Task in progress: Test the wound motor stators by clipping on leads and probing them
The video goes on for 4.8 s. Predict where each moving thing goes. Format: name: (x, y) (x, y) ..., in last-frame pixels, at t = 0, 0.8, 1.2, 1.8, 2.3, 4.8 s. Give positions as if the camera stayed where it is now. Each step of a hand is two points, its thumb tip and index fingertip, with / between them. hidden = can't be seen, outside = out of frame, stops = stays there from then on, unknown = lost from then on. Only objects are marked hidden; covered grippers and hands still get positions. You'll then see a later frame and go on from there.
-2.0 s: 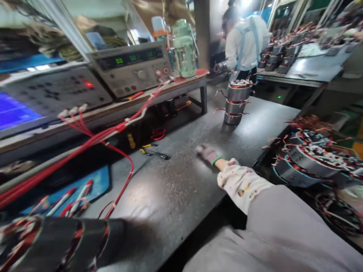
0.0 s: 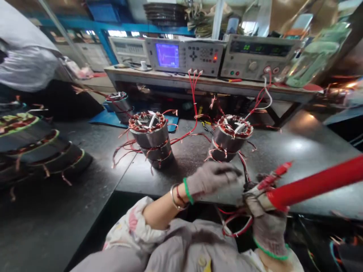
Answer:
large red high-voltage probe: hidden hidden (241, 173) (208, 171) (162, 177) (188, 181)
red test clamp on red-and-white cable: hidden hidden (222, 171) (195, 178) (153, 183) (129, 168)
left hand: (237, 174)/(240, 167) (197, 131)/(199, 132) (172, 169)/(173, 164) (149, 167)/(150, 163) (151, 197)/(159, 186) (123, 176)/(126, 169)

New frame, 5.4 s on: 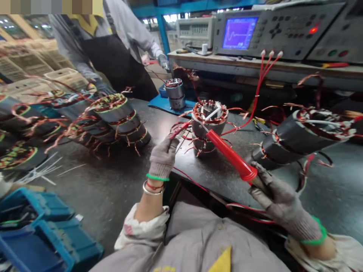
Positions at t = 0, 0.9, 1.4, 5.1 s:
large red high-voltage probe: (239, 165) (320, 180) (292, 204) hidden
red test clamp on red-and-white cable: (178, 131) (245, 135) (238, 158) hidden
left hand: (173, 140)/(173, 135) (253, 143)/(250, 141) (238, 162)/(237, 160) (203, 204)/(200, 176)
right hand: (257, 189)/(262, 168) (329, 212)/(343, 191) (307, 234)/(316, 212) unknown

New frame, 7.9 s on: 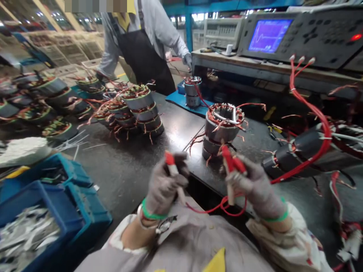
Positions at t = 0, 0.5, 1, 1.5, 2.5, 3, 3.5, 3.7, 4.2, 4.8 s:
red alligator clip with white sleeve: (172, 168) (174, 118) (178, 100) (178, 100) (177, 146) (178, 151) (176, 149) (175, 148) (175, 148) (180, 154)
red alligator clip with white sleeve: (228, 165) (226, 135) (226, 135) (226, 135) (214, 140) (234, 166) (226, 162) stops
red alligator clip with white sleeve: (239, 165) (254, 141) (260, 113) (262, 112) (226, 143) (242, 167) (247, 139) (243, 128) (243, 129) (249, 144)
left hand: (189, 176)/(182, 157) (182, 120)/(179, 116) (183, 97)/(180, 101) (183, 97)/(180, 101) (182, 150)/(180, 146) (179, 153)/(178, 147) unknown
right hand: (220, 174)/(218, 162) (248, 139)/(241, 139) (253, 115)/(254, 114) (257, 112)/(253, 116) (216, 150)/(227, 140) (227, 169)/(229, 168) (242, 139)/(247, 135) (240, 128)/(240, 129) (239, 130)/(239, 130) (238, 143)/(240, 145)

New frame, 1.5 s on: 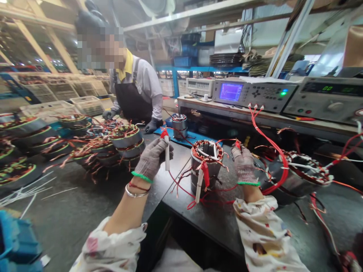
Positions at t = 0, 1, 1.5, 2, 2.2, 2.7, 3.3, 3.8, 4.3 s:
red alligator clip with white sleeve: (166, 142) (166, 185) (166, 191) (164, 188) (164, 187) (163, 187) (168, 194) (176, 199) (174, 199)
red alligator clip with white sleeve: (203, 175) (203, 178) (225, 203) (216, 198) (216, 198) (216, 198) (216, 198) (216, 213) (211, 214)
red alligator clip with white sleeve: (238, 146) (212, 179) (231, 202) (232, 169) (227, 159) (227, 159) (235, 174) (223, 215) (231, 190)
left hand: (171, 140)/(168, 141) (171, 189)/(169, 185) (168, 193)/(167, 186) unknown
right hand: (234, 146)/(232, 148) (204, 187)/(213, 175) (218, 206)/(220, 205) (227, 170)/(232, 165) (224, 159)/(225, 159) (224, 160)/(225, 160) (224, 175)/(227, 176) (211, 217)/(208, 206) (223, 190)/(223, 188)

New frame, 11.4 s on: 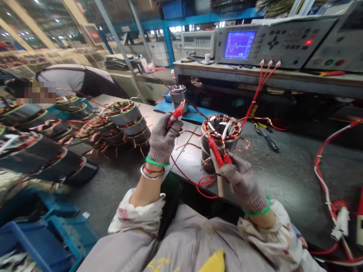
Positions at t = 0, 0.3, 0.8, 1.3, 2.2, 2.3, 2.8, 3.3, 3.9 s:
red alligator clip with white sleeve: (176, 115) (174, 113) (174, 113) (173, 114) (183, 153) (184, 152) (185, 152) (184, 152) (183, 148)
red alligator clip with white sleeve: (217, 158) (204, 160) (204, 160) (204, 160) (219, 178) (218, 178) (208, 178) stops
red alligator clip with white sleeve: (227, 159) (260, 138) (264, 126) (265, 127) (227, 184) (225, 182) (232, 180) (251, 147) (250, 145)
left hand: (181, 122)/(177, 117) (181, 119)/(178, 121) (181, 118)/(177, 122) (182, 117)/(178, 122) (185, 150)/(186, 151) (186, 151)/(186, 151) (188, 149)/(185, 149) stops
right hand: (221, 169)/(216, 159) (255, 142)/(258, 134) (257, 126)/(257, 125) (257, 124)/(258, 120) (215, 185)/(213, 173) (215, 182)/(212, 175) (224, 176)/(222, 167) (245, 145)/(244, 143) (245, 146)/(245, 143)

